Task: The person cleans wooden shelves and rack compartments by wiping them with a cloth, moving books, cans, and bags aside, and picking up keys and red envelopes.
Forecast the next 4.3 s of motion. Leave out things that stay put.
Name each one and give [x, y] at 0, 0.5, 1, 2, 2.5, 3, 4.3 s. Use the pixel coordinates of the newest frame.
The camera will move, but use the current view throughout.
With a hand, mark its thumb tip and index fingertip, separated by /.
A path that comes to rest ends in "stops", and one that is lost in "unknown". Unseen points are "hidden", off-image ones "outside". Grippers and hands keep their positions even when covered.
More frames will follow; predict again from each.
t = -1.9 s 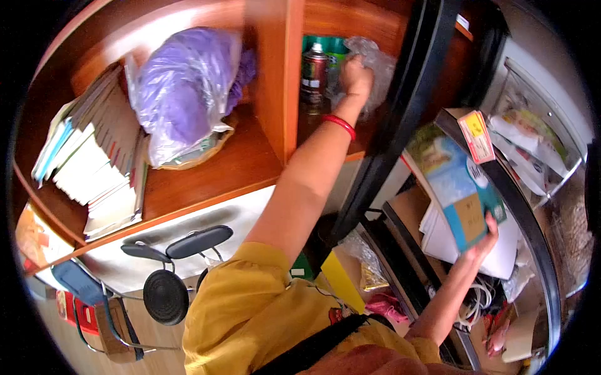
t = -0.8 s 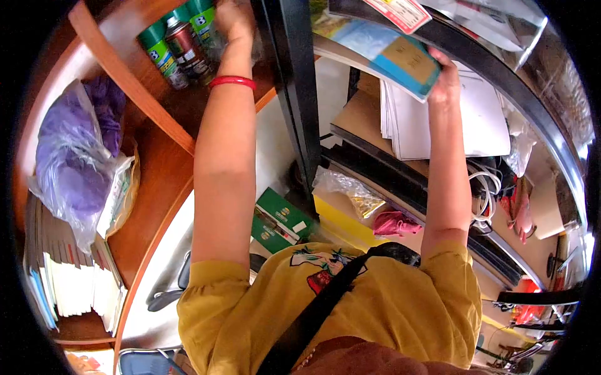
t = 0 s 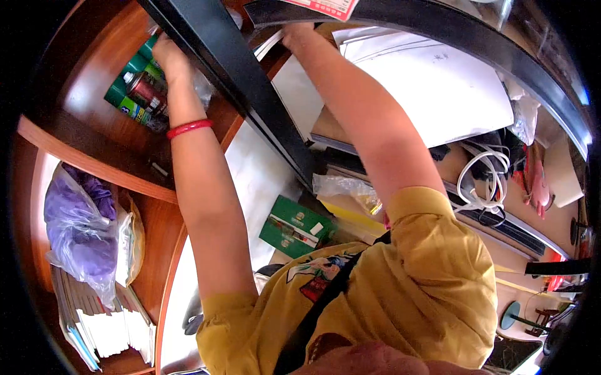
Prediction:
blue-green paperback book: [267, 41] [267, 46] [245, 52] [210, 65] [178, 93] stops
crumpled clear plastic bag: [199, 80] [233, 23] [193, 73] [206, 36] [173, 62] stops
pink cleaning cloth: [401, 219] [401, 219] [401, 219] [401, 219] [401, 219] [401, 219] [154, 136]
left hand: [172, 27]/[182, 20] [198, 32]/[210, 25] [198, 28]/[205, 22] [227, 24]/[236, 25] [261, 193]/[263, 182] [306, 271]/[308, 268] [191, 213]/[145, 193]
right hand: outside outside [247, 12]/[248, 14] outside [234, 8]/[231, 12] [358, 224]/[353, 214] [106, 75]/[102, 66]

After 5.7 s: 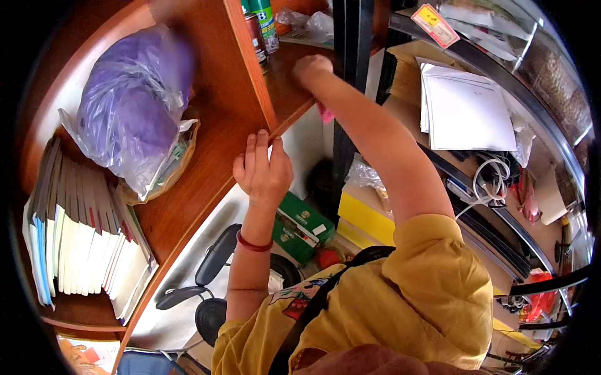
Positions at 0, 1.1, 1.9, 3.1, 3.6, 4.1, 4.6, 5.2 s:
pink cleaning cloth: [324, 109] [284, 93] stops
green spray can: [266, 22] [264, 17] [291, 1] outside stops
green spray can: [235, 8] [235, 8] [235, 8] [235, 8] [248, 11] [286, 6] [296, 3] [292, 3]
right hand: [300, 76]/[302, 73] [258, 39]/[277, 26] [295, 19]/[311, 12] [259, 49]/[256, 44] [252, 40]/[255, 31] [281, 23]/[301, 17] [298, 19]/[310, 13] [262, 38]/[259, 34]

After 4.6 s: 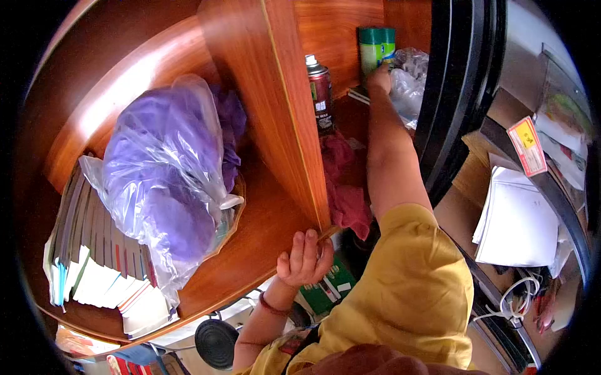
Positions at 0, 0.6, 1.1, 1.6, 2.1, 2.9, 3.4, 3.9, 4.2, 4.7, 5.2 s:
pink cleaning cloth: [345, 187] [345, 187] [345, 187] [345, 187] [345, 187] [355, 133] [358, 99] [363, 140] [385, 217] stops
green spray can: hidden hidden hidden hidden hidden hidden hidden [288, 91] [290, 90] [289, 84] [347, 67]
dark red spray can: [320, 97] [320, 97] [333, 69] [381, 60] [385, 75] stops
right hand: [371, 72]/[384, 67] [330, 99]/[328, 91] [320, 92]/[339, 83] [377, 73]/[393, 72] [345, 94]/[349, 92] [342, 128]/[346, 123] [328, 106]/[329, 105] [318, 144]/[315, 137] [299, 151]/[299, 149] [282, 107]/[305, 90] [336, 83]/[362, 76]

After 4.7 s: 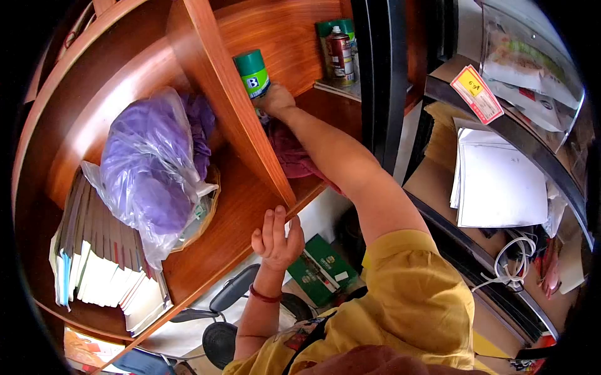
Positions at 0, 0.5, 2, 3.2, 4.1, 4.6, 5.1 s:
pink cleaning cloth: [296, 155] [296, 155] [281, 133] [301, 126] [298, 148] stops
green spray can: [255, 84] [308, 61] [314, 75] stops
white pen with black grip: hidden hidden [249, 163] [249, 163] [366, 248] [352, 293] [360, 296]
left hand: [292, 221]/[292, 221] [291, 221]/[293, 219] [295, 221]/[295, 214] [291, 221]/[293, 219] [279, 285]/[296, 255] [229, 265]/[279, 230] [231, 262]/[280, 230]
right hand: [251, 106]/[272, 88] [300, 78]/[324, 68] [248, 139]/[250, 137] [277, 151]/[270, 144] [347, 282]/[339, 257] [310, 305]/[313, 304] [321, 308]/[322, 309]

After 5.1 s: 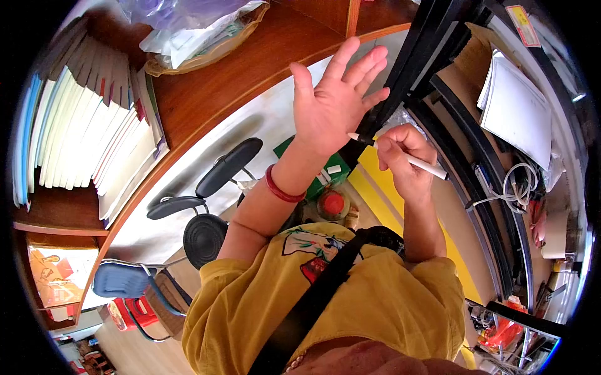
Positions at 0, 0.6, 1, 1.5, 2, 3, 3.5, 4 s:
pink cleaning cloth: outside outside outside outside outside [356, 32] [354, 35] [406, 85]
white pen with black grip: [399, 156] [352, 107] [269, 83] [247, 63] [251, 66] [258, 44] [268, 32] [286, 40]
left hand: [284, 64]/[356, 38] [347, 89]/[372, 88] [308, 75]/[302, 61] [288, 36]/[285, 22] [291, 38]/[287, 24] [292, 43]/[286, 29] [301, 43]/[292, 28] [304, 49]/[303, 35]
right hand: [383, 143]/[381, 145] [381, 126]/[372, 102] [392, 9]/outside outside outside [373, 32]/[361, 26] [368, 33]/[360, 25] [429, 73]/[414, 55]

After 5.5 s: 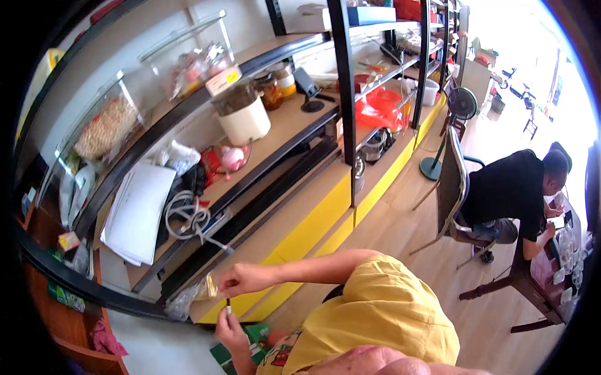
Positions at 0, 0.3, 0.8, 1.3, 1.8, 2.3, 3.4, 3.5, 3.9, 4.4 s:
pink cleaning cloth: [107, 339] [107, 339] [107, 339] [107, 339] [107, 339] [107, 339] [113, 347] [107, 337] [84, 327] [90, 335]
white pen with black grip: [228, 307] [292, 230] [393, 46] outside hidden hidden hidden hidden hidden hidden
left hand: [230, 314]/[225, 308] [289, 257]/[280, 248] [310, 238]/[306, 233] [336, 208]/[330, 207] [356, 193]/[351, 196] [354, 223]/[347, 223] outside outside outside outside
right hand: [228, 296]/[226, 293] [304, 202]/[302, 204] [415, 45]/[411, 47] outside [379, 3]/[374, 0] [384, 3]/outside [105, 346]/[97, 342] [109, 351]/[99, 349] [93, 344]/[82, 333] [98, 356]/[94, 355]

